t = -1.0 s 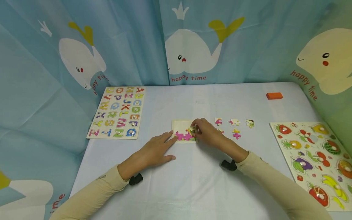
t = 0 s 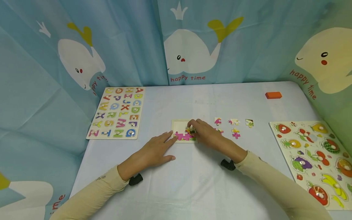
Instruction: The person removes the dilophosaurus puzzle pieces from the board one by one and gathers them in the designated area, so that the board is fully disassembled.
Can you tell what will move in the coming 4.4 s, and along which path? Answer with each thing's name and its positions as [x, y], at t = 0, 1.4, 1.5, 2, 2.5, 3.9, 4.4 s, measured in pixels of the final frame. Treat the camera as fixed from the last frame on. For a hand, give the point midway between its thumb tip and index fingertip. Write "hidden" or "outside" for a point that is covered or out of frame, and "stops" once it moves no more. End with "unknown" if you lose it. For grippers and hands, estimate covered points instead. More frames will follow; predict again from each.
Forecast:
yellow and green puzzle piece: [189, 130] [247, 119] [251, 123] [250, 132] stops
right hand: [197, 131] [256, 117] [260, 121] [259, 131] [252, 125] [185, 136] [185, 135]

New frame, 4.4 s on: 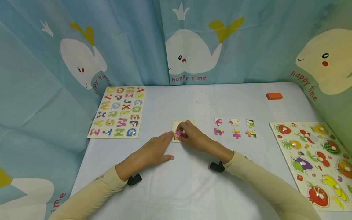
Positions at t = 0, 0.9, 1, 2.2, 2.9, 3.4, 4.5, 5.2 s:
pink and green corner puzzle piece: [178, 134] [186, 131] [194, 129] [220, 143] hidden hidden hidden hidden
pink puzzle piece: [185, 137] [185, 137] [185, 137] [185, 137] [185, 137] [184, 137] [184, 136] [194, 131]
right hand: [185, 135] [195, 128] [203, 127] [228, 140] [206, 132] [193, 136] [194, 137] [205, 131]

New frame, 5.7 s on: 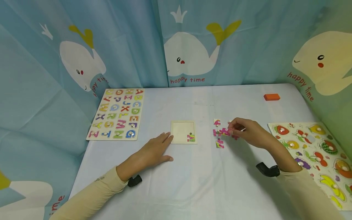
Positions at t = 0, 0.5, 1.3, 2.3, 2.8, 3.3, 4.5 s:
pink puzzle piece: [225, 131] [237, 144] stops
green and pink corner puzzle piece: [191, 137] [191, 137] [191, 137] [191, 137] [191, 137] [191, 136] [249, 139]
right hand: [236, 132] [247, 144] [244, 145] [199, 134] [197, 137] [198, 136] [258, 138]

